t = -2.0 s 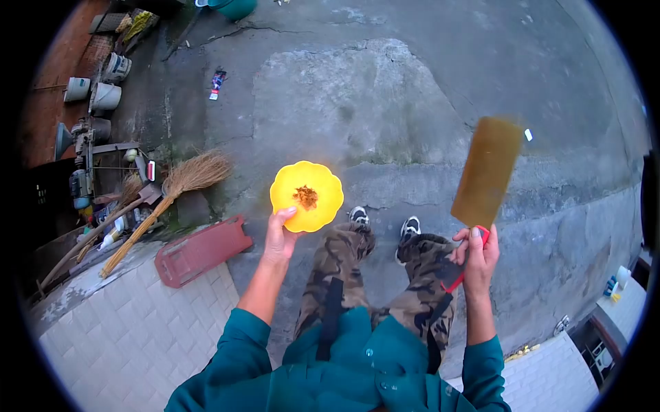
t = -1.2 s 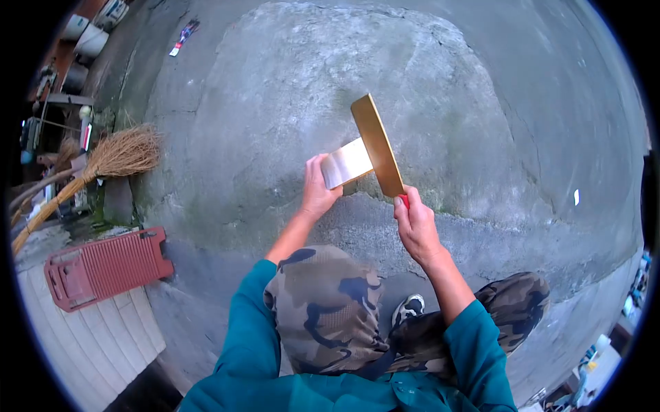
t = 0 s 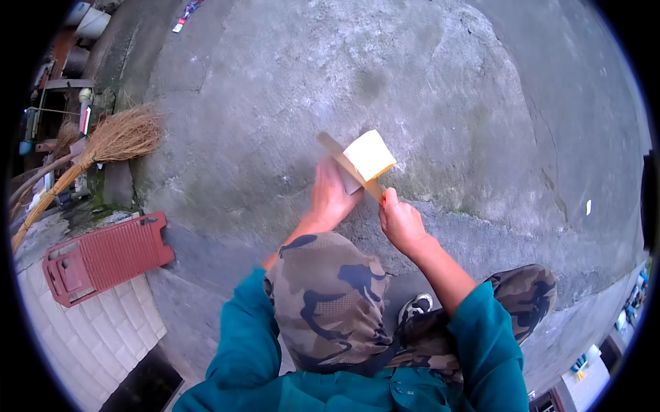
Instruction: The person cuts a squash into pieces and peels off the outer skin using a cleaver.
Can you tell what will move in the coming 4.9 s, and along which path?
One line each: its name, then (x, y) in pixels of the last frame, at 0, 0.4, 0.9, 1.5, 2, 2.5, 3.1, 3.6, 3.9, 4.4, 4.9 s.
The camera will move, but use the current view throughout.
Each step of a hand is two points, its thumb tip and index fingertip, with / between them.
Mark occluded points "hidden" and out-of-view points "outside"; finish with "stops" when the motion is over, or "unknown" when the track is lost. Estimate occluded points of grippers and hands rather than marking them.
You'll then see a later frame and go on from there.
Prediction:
gold cleaver with red handle: (354, 170) (347, 174) (381, 161) (381, 171) (392, 181) (586, 111) (619, 216) (593, 204) (584, 195) (609, 196) (616, 198)
large squash chunk: (363, 161) (352, 166) (382, 163) (356, 180) (328, 187) (505, 178) (554, 236) (538, 240) (532, 231) (555, 228) (549, 258)
left hand: (362, 188)/(341, 161) (354, 188)/(325, 159) (376, 192)/(357, 156) (360, 201)/(342, 165) (327, 197)/(318, 175) (507, 205)/(497, 120) (550, 241)/(544, 171) (526, 239)/(553, 198) (506, 238)/(551, 200) (533, 262)/(561, 179) (523, 305)/(546, 229)
right hand: (383, 207)/(390, 203) (376, 210)/(381, 200) (395, 209)/(403, 207) (393, 203)/(397, 207) (405, 200)/(400, 210) (546, 248)/(533, 169) (569, 272)/(599, 216) (561, 253)/(576, 205) (552, 238)/(563, 198) (544, 261)/(588, 213) (540, 304)/(599, 222)

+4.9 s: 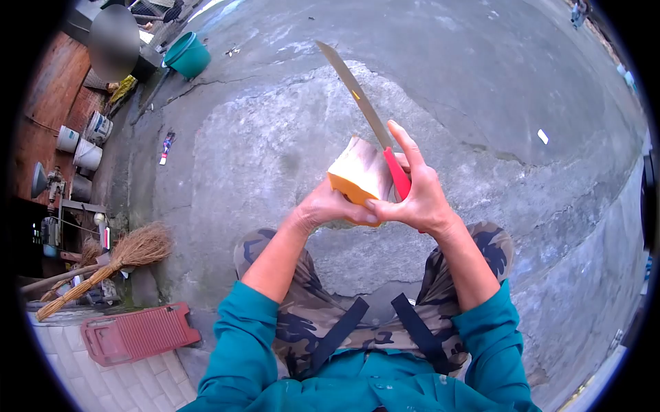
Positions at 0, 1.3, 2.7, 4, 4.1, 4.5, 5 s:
gold cleaver with red handle: (361, 101) (325, 165) (329, 165) (294, 249) (294, 249) (326, 174) (380, 24)
large squash chunk: (360, 175) (329, 199) (288, 175) (313, 163) (313, 163) (322, 152) (310, 175)
left hand: (376, 218)/(376, 164) (338, 204)/(325, 138) (300, 184)/(296, 147) (333, 198)/(316, 154) (334, 196)/(316, 152) (331, 194)/(311, 149) (320, 200)/(312, 152)
right hand: (371, 205)/(393, 122) (381, 188)/(375, 167) (376, 181)/(374, 169) (369, 211)/(362, 190) (369, 211)/(362, 190) (374, 191)/(371, 174) (430, 66)/(431, 63)

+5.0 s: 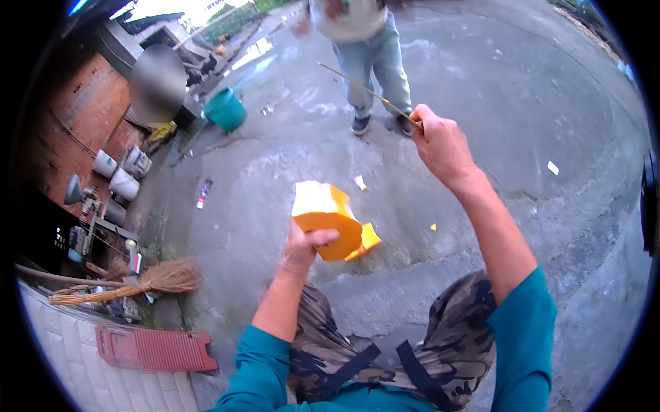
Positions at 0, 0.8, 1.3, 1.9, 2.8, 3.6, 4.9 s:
gold cleaver with red handle: (373, 95) (336, 183) (308, 275) (325, 257) (335, 241) (315, 289) (367, 195)
large squash chunk: (326, 218) (325, 216) (330, 210) (333, 211) (334, 206) (341, 219) (342, 231)
left hand: (333, 237)/(328, 201) (334, 234)/(320, 193) (348, 225)/(330, 195) (343, 224)/(333, 202) (318, 212)/(337, 208) (363, 235)/(346, 208) (349, 251)/(339, 207)
right hand: (415, 123)/(416, 121) (390, 202)/(388, 190) (374, 248)/(367, 236) (381, 239)/(378, 235) (384, 232)/(382, 226) (372, 250)/(370, 239) (399, 216)/(399, 210)

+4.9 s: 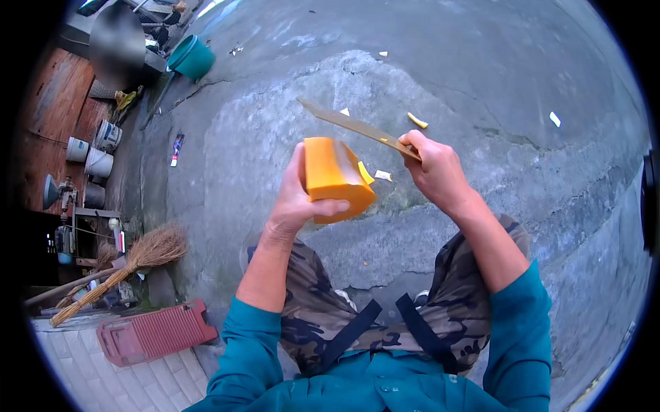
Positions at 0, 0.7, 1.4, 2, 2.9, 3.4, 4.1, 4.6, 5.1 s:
gold cleaver with red handle: (363, 130) (316, 253) (375, 120) (324, 220) (320, 272) (329, 272) (372, 101) (307, 219) (375, 95)
large squash chunk: (336, 178) (322, 160) (332, 194) (315, 163) (317, 174) (321, 178) (307, 188) (318, 158) (303, 164)
left hand: (348, 205)/(329, 147) (353, 190)/(323, 137) (335, 223)/(329, 156) (330, 213)/(326, 156) (310, 195)/(329, 163) (300, 184)/(332, 157) (297, 209)/(321, 149) (309, 213)/(341, 163) (258, 152)/(315, 128)
right hand: (405, 155)/(405, 149) (389, 201)/(383, 183) (410, 151)/(410, 148) (383, 189)/(384, 176) (375, 200)/(374, 188) (387, 199)/(381, 185) (401, 139)/(403, 139) (376, 180)/(381, 174) (397, 143)/(399, 141)

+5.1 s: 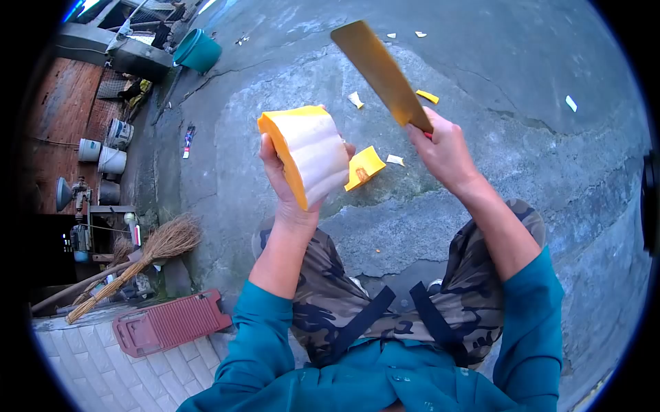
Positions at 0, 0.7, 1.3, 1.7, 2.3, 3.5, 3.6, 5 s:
gold cleaver with red handle: (382, 76) (371, 91) (396, 94) (403, 69) (376, 59) (322, 136) (324, 135) (364, 100)
large squash chunk: (306, 152) (342, 145) (376, 147) (349, 135) (335, 148) (328, 103) (330, 103) (302, 147)
left hand: (257, 143)/(318, 113) (371, 174)/(316, 111) (371, 173)/(377, 142) (324, 152)/(330, 113) (339, 184)/(343, 122) (320, 153)/(314, 117) (339, 148)/(317, 106) (300, 163)/(289, 132)
right hand: (407, 126)/(410, 124) (390, 118)/(366, 154) (403, 116)/(383, 135) (385, 135)/(378, 122) (379, 166)/(381, 127) (386, 150)/(387, 137) (390, 148)/(391, 135) (399, 143)/(398, 139)

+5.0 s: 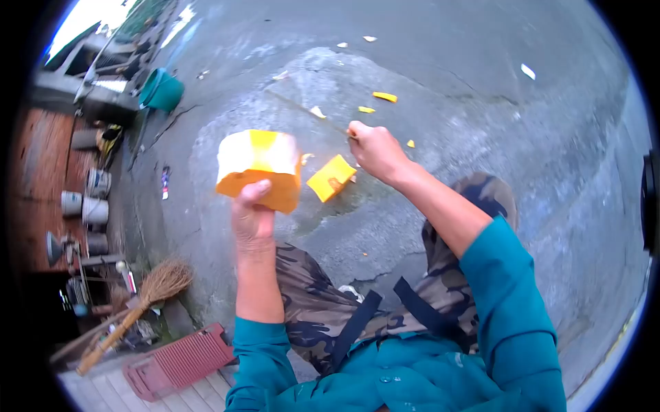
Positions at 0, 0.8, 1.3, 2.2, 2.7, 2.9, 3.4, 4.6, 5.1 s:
gold cleaver with red handle: (312, 111) (259, 224) (260, 226) (288, 137) (260, 226) (261, 243) (263, 249) (275, 205) (329, 118)
large squash chunk: (260, 168) (263, 158) (273, 153) (300, 174) (281, 154) (280, 155) (294, 157) (291, 150) (296, 179)
left hand: (258, 184)/(246, 156) (269, 202)/(251, 169) (280, 191)/(264, 155) (312, 197)/(287, 149) (284, 173)/(266, 147) (290, 164)/(273, 142) (312, 167)/(283, 143) (304, 170)/(285, 147) (311, 194)/(284, 149)
right hand: (355, 146)/(353, 142) (319, 184)/(313, 174) (324, 181)/(319, 171) (345, 144)/(347, 137) (323, 183)/(315, 171) (321, 190)/(313, 177) (323, 193)/(312, 179) (334, 171)/(330, 163) (365, 140)/(367, 139)

